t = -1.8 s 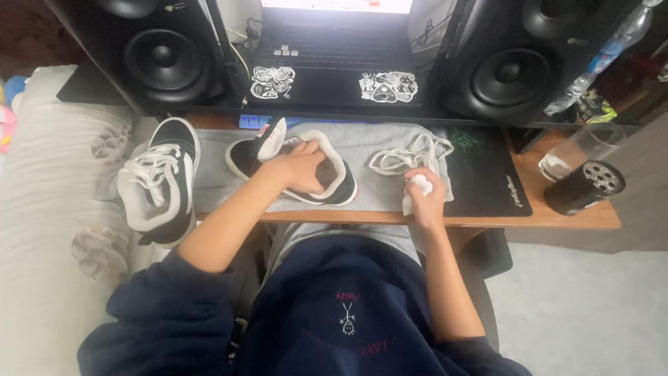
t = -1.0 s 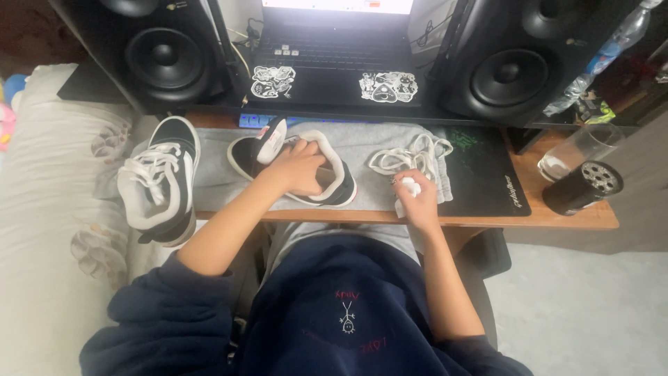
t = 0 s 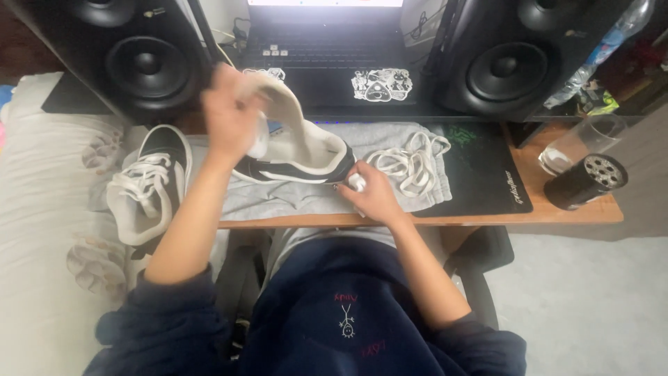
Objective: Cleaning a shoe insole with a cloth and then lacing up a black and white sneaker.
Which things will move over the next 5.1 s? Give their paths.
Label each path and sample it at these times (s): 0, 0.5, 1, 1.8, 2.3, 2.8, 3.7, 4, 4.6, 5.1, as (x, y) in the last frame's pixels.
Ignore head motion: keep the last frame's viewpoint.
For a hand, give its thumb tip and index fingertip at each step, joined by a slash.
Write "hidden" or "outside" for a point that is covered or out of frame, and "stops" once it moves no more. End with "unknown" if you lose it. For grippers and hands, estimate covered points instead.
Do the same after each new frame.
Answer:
unlaced black and white sneaker: (293, 157) (276, 158) stops
beige shoe insole: (282, 108) (306, 175) (338, 218) (340, 220) (322, 224) (308, 209) (347, 212) (328, 192) (337, 212) (346, 215)
white cleaning cloth: (357, 185) (391, 227) (359, 188) (360, 209) (336, 250) (328, 267) (348, 177) (328, 218) (345, 189) (346, 181)
left hand: (255, 92)/(250, 92) (307, 175)/(291, 160) (323, 196)/(321, 162) (324, 207)/(339, 161) (281, 183)/(325, 159) (277, 174)/(314, 160) (340, 201)/(333, 167) (309, 167)/(339, 164) (322, 176)/(350, 178) (331, 199)/(354, 205)
right hand: (341, 187)/(350, 179) (366, 235)/(370, 219) (352, 196)/(368, 187) (340, 206)/(350, 194) (318, 249)/(323, 238) (307, 272)/(311, 260) (336, 173)/(346, 160) (313, 220)/(318, 203) (334, 207)/(333, 189) (338, 191)/(343, 173)

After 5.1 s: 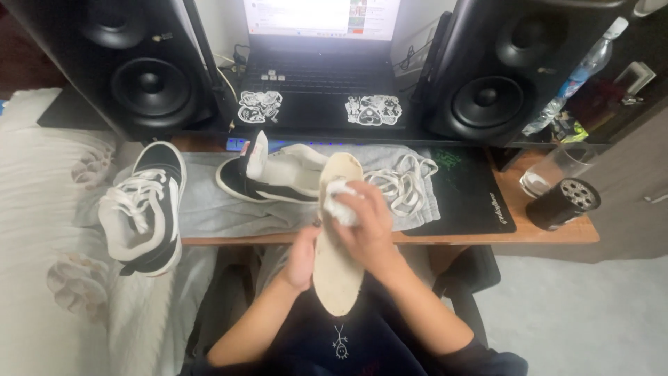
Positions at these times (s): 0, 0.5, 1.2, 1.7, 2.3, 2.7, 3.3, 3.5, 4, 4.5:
beige shoe insole: (338, 236) (338, 240) (340, 231) (319, 213) (335, 219) (268, 194) (271, 207) (319, 213) (338, 229) (335, 256)
white cleaning cloth: (340, 203) (346, 208) (346, 225) (328, 239) (333, 236) (306, 304) (359, 283) (329, 288) (348, 276) (352, 269)
left hand: (324, 219)/(347, 226) (329, 218)/(346, 197) (330, 225)/(351, 223) (304, 211)/(337, 202) (321, 214)/(348, 213) (247, 200)/(280, 169) (286, 217)/(253, 181) (315, 239)/(321, 214) (343, 249)/(366, 236) (327, 232)/(335, 195)
right hand: (332, 211)/(338, 195) (341, 217)/(341, 204) (336, 232)/(339, 220) (318, 250)/(318, 236) (320, 243)/(323, 227) (299, 316)/(296, 302) (345, 292)/(351, 278) (315, 298)/(318, 285) (330, 279)/(337, 267) (341, 275)/(344, 256)

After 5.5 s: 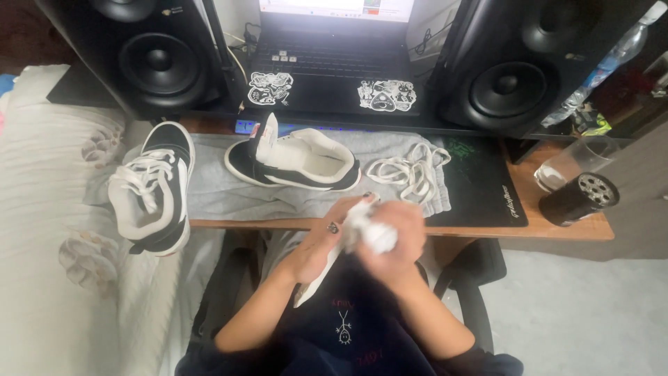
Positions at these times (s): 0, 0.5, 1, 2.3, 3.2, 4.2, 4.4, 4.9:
beige shoe insole: (331, 254) (340, 249) (323, 216) (344, 228) (345, 218) (296, 187) (350, 204) (343, 220)
white cleaning cloth: (372, 230) (384, 228) (361, 216) (369, 237) (380, 240) (360, 246) (386, 230) (378, 228)
left hand: (339, 223)/(372, 200) (361, 242)/(375, 203) (316, 217)/(319, 166) (351, 207)/(374, 206) (360, 218)/(365, 203) (313, 193)/(325, 173) (349, 227)/(366, 215) (348, 232)/(366, 204)
right hand: (356, 228)/(374, 219) (370, 220)/(385, 218) (353, 220)/(357, 203) (353, 240)/(361, 230) (372, 243)/(380, 229) (343, 243)/(361, 243) (365, 229)/(385, 225) (364, 225)/(374, 218)

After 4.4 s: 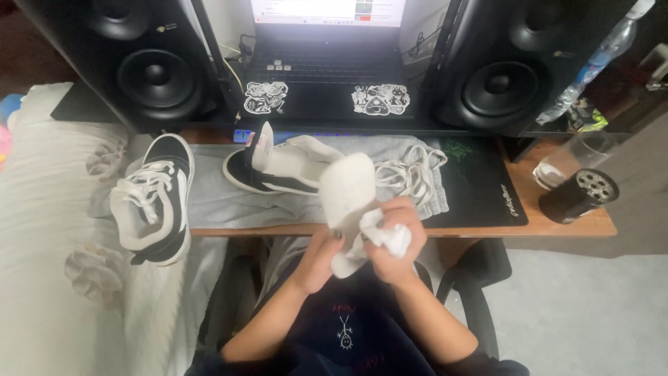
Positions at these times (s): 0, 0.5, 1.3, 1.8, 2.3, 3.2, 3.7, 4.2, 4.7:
unlaced black and white sneaker: (289, 166) (289, 166) (289, 166) (289, 166) (289, 166) (289, 166) (281, 166) (261, 182) (264, 179)
beige shoe insole: (348, 210) (340, 225) (198, 226) (386, 214) (401, 167) (393, 181) stops
white cleaning cloth: (384, 234) (376, 232) (425, 200) (538, 213) (542, 208) (459, 191) (325, 172) (301, 191) (303, 192)
left hand: (348, 233)/(365, 220) (346, 238)/(364, 209) (182, 224)/(146, 221) (381, 227)/(383, 219) (408, 191)/(428, 178) (348, 192)/(334, 167) (276, 161)/(259, 131) (287, 183)/(272, 173) (293, 183)/(274, 173)
right hand: (362, 234)/(382, 230) (362, 230)/(372, 223) (417, 194)/(436, 182) (553, 217)/(565, 207) (544, 207)/(574, 200) (449, 203)/(480, 163) (321, 177)/(308, 172) (295, 201)/(294, 189) (297, 206)/(298, 188)

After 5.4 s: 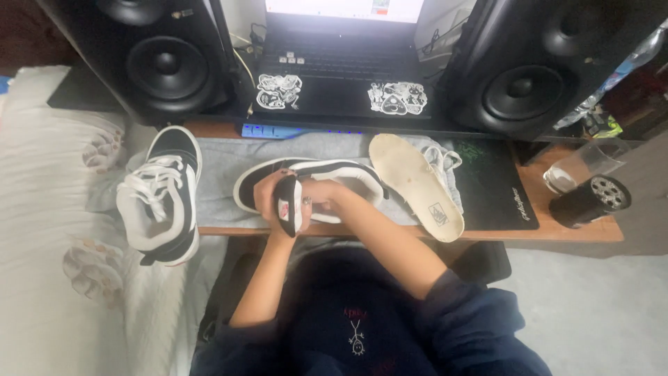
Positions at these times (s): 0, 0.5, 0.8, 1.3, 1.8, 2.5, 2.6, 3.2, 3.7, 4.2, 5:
white cleaning cloth: (312, 187) (309, 184) (307, 182) (300, 178) hidden hidden hidden hidden hidden (364, 181) (481, 178)
left hand: (306, 189)/(287, 175) (316, 197)/(291, 175) (305, 195)/(285, 172) (303, 183)/(277, 156) (302, 196)/(289, 175) (303, 187)/(287, 176) (301, 185)/(286, 177) (307, 184)/(286, 176) (310, 191)/(286, 174) (302, 187)/(279, 159) (294, 169)/(277, 150)
right hand: (274, 183)/(289, 183) (290, 191)/(306, 187) (306, 195)/(303, 178) (284, 190)/(284, 175) (283, 204)/(281, 195) (315, 208)/(310, 208) (312, 206)/(313, 210) (315, 195)/(318, 202) (330, 196)/(331, 197) (348, 193)/(348, 196) (469, 182)/(487, 157)

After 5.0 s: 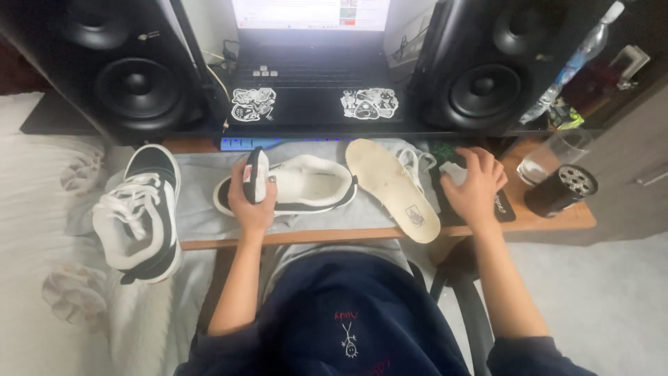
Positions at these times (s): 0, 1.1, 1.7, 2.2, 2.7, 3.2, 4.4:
beige shoe insole: (394, 189) (371, 177) (349, 166) (319, 175) (327, 175) hidden (303, 182)
right hand: (444, 179)/(458, 153) (375, 190)/(346, 162) (350, 177)/(332, 157) (311, 188)/(307, 168) (277, 192)/(275, 182) (282, 191)/(268, 181) (338, 163)/(334, 155)

